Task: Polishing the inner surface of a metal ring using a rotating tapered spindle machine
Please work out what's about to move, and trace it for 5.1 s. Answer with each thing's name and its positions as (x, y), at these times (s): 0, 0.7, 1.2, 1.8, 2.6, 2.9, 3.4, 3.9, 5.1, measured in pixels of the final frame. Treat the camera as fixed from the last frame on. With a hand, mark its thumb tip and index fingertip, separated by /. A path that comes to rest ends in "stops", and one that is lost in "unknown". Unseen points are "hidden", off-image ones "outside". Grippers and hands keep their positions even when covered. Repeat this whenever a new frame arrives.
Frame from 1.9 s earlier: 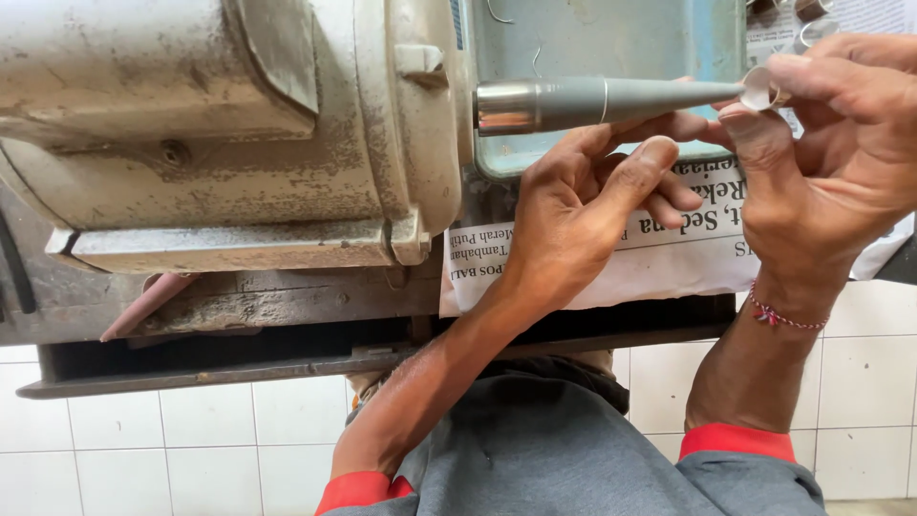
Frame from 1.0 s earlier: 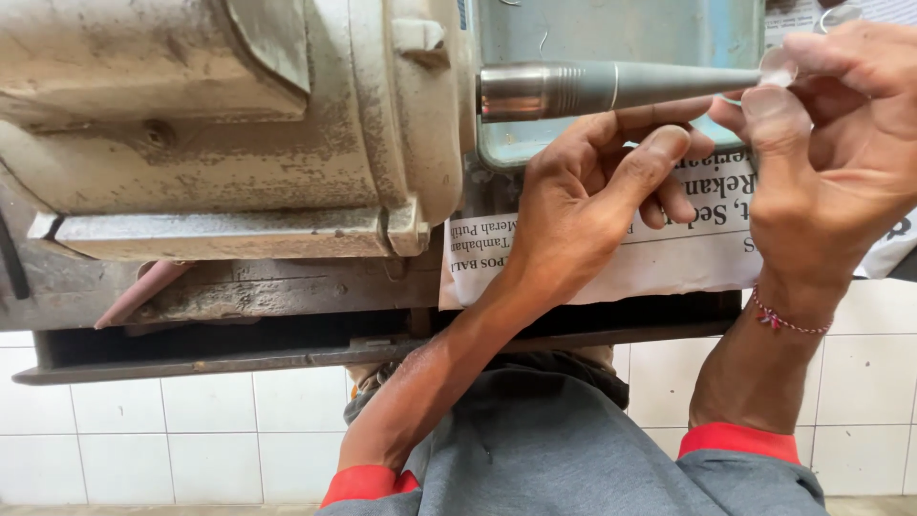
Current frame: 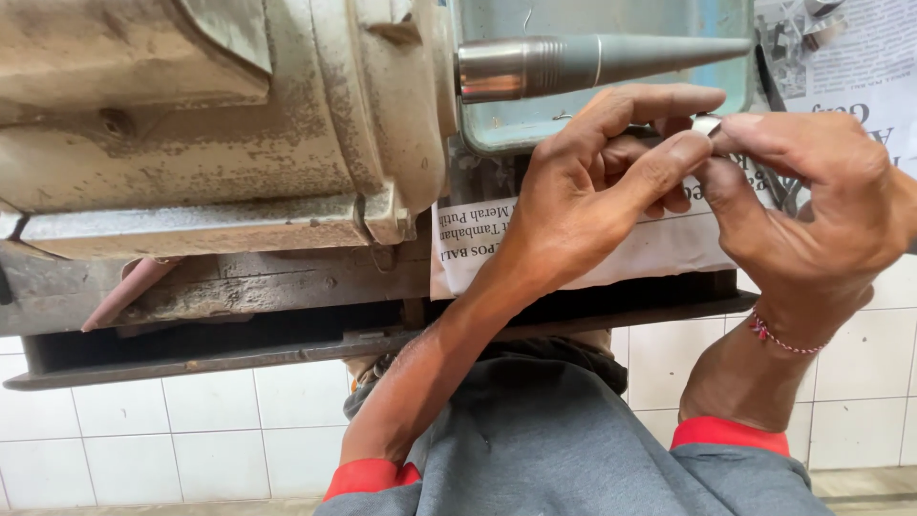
silver metal ring: (705, 126) (712, 134) (761, 61) (679, 59) (666, 61) (664, 58) (687, 44) (674, 52) (664, 57)
left hand: (697, 145)/(715, 107) (690, 147)/(705, 111) (659, 122)/(678, 87) (639, 118)/(655, 71) (639, 117)/(650, 76) (639, 116)/(645, 81) (640, 115)/(648, 66) (645, 113)/(650, 66) (639, 113)/(647, 52)
right hand: (705, 147)/(759, 132) (702, 153)/(744, 109) (720, 71)/(788, 28) (661, 65)/(705, 29) (680, 66)/(689, 28) (671, 60)/(678, 27) (680, 59)/(665, 24) (668, 63)/(685, 17) (672, 68)/(662, 28)

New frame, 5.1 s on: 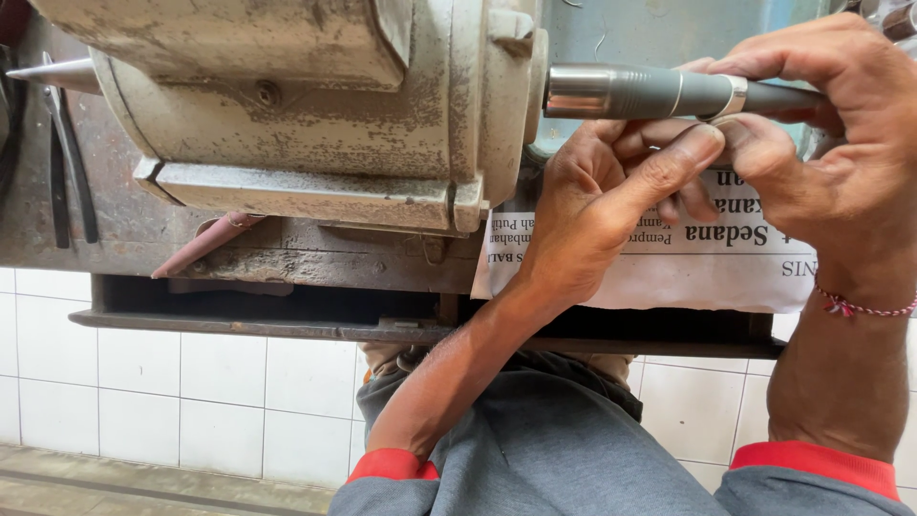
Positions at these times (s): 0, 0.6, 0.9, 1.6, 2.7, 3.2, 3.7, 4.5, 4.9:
left hand: (706, 144)/(719, 89) (710, 140)/(717, 93) (712, 136)/(724, 99) (714, 135)/(719, 94) (717, 135)/(728, 55) (714, 141)/(713, 52) (714, 139)/(716, 55) (707, 137)/(712, 60) (707, 137)/(712, 67)
right hand: (740, 107)/(736, 69) (734, 106)/(753, 70) (728, 105)/(751, 71) (731, 99)/(746, 61) (752, 107)/(747, 65) (735, 107)/(761, 69) (731, 108)/(757, 68) (721, 100)/(742, 69) (722, 102)/(741, 72)

